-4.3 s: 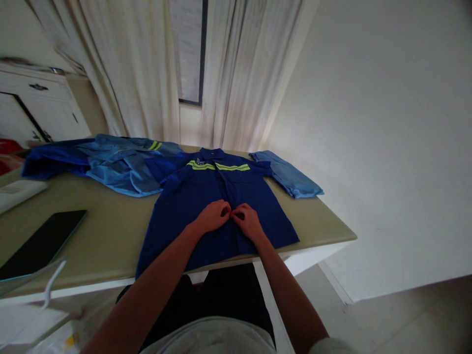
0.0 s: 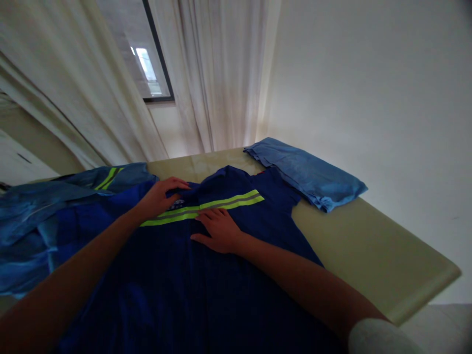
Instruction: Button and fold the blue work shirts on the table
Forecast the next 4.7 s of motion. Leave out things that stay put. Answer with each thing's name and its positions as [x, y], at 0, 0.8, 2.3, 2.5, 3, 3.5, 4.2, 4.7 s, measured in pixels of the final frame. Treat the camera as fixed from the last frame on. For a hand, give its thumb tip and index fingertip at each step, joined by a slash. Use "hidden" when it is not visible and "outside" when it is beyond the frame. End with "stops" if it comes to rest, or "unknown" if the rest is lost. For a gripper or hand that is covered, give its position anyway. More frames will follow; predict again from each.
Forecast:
dark blue work shirt with yellow stripes: [198, 265] [203, 273] [205, 275] [207, 280] [206, 287] [209, 295] [204, 293] [211, 283]
left hand: [184, 193]/[189, 188] [166, 216]/[183, 212] [125, 193]/[129, 190] [122, 199]/[123, 194] [95, 228]/[75, 242] [137, 247]/[150, 227] [155, 223]/[156, 204] [208, 212]/[208, 196]
right hand: [192, 235]/[196, 218] [247, 186]/[248, 169] [249, 188]/[246, 185] [250, 188]/[247, 184] [250, 186]/[251, 183] [211, 216]/[204, 206] [206, 217]/[209, 212] [233, 190]/[225, 183]

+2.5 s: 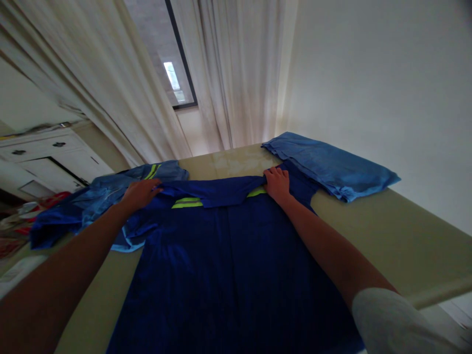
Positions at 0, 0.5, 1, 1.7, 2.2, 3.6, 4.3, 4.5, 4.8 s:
left hand: [164, 187]/[164, 184] [147, 207]/[136, 216] [178, 220]/[186, 207] [189, 205]/[188, 191] [230, 199]/[229, 186] [246, 192]/[249, 191] [262, 201]/[263, 190] [262, 201]/[263, 191] [257, 204]/[261, 194]
right hand: [267, 180]/[265, 176] [267, 178]/[268, 176] [233, 202]/[226, 194] [228, 203]/[231, 199] [251, 180]/[244, 174] [292, 166]/[288, 166] [306, 154]/[309, 150] [269, 168]/[271, 160] [262, 174]/[265, 167]

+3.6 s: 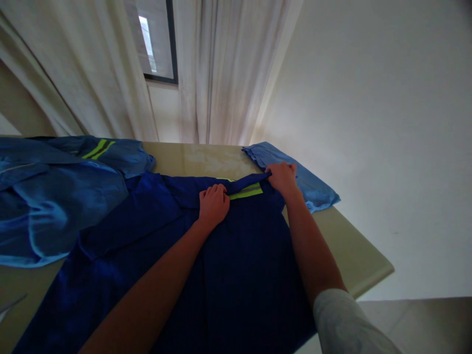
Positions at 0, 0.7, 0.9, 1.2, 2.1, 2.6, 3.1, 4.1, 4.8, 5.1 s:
dark blue work shirt with yellow stripes: [203, 261] [204, 264] [205, 265] [206, 268] [209, 261] [218, 261] [214, 262] [210, 258] [208, 262] [198, 269]
left hand: [225, 194]/[227, 193] [239, 205]/[241, 193] [239, 205]/[240, 195] [233, 207]/[238, 197] [238, 197]/[240, 186] [248, 196]/[250, 186] [250, 186]/[249, 184] [238, 179]/[240, 180] [241, 184]/[238, 180] [232, 218]/[237, 203]
right hand: [271, 176]/[267, 175] [285, 167]/[287, 163] [254, 173]/[256, 166] [248, 178]/[249, 171] [233, 209]/[235, 173] [236, 215]/[253, 179] [275, 183]/[272, 178] [254, 203]/[244, 190] [245, 209]/[243, 193] [244, 213]/[239, 197]

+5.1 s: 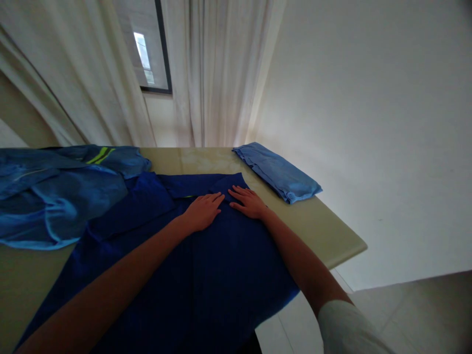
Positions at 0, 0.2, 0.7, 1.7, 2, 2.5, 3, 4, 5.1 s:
dark blue work shirt with yellow stripes: [192, 256] [191, 257] [184, 265] [190, 207] [191, 207] [188, 263] [190, 261] [189, 262] [184, 265]
left hand: [220, 209]/[225, 197] [166, 258]/[172, 232] outside [56, 198]/[71, 187] [88, 243]/[80, 238] [21, 314]/[32, 297] [115, 220]/[117, 215] [114, 221]/[113, 218] unknown
right hand: [231, 205]/[228, 191] [234, 200]/[232, 199] [301, 270]/[305, 266] [286, 174]/[264, 175] [263, 209]/[270, 201] [284, 242]/[282, 226] [247, 205]/[245, 205] [245, 207]/[248, 204] [274, 235]/[280, 228]

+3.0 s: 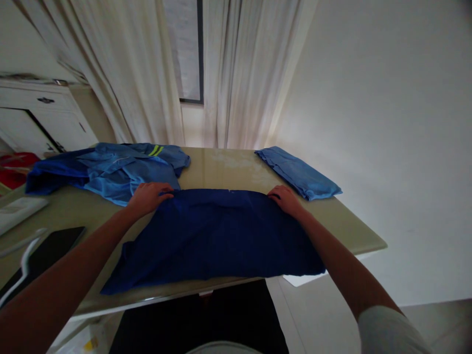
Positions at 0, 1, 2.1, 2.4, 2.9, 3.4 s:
dark blue work shirt with yellow stripes: [220, 236] [219, 236] [215, 237] [213, 243] [214, 251] [296, 236]
right hand: [269, 196]/[266, 197] [267, 197]/[269, 196] [293, 221]/[298, 218] [269, 195]/[272, 199] [261, 214]/[258, 203] unknown

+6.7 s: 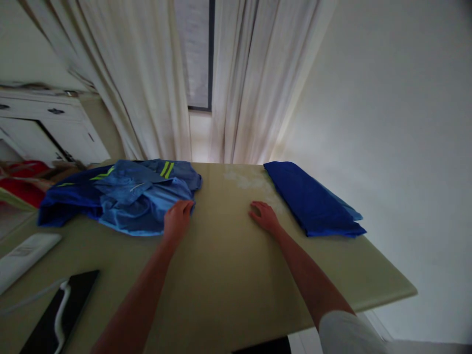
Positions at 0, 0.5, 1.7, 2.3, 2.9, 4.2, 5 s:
light blue work shirt with yellow stripes: [146, 195] [229, 220] [249, 272] [244, 244] [243, 253] [242, 249] [229, 232]
left hand: [191, 203]/[195, 204] [217, 236]/[215, 221] [222, 252]/[224, 244] [205, 180]/[212, 171] [185, 220]/[181, 207] [185, 182]/[180, 183] [212, 233]/[209, 216]
right hand: [250, 212]/[250, 205] [263, 205]/[259, 204] [249, 211]/[251, 195] [270, 179]/[271, 177] [270, 231]/[270, 221] [262, 226]/[265, 216] [248, 208]/[248, 205]

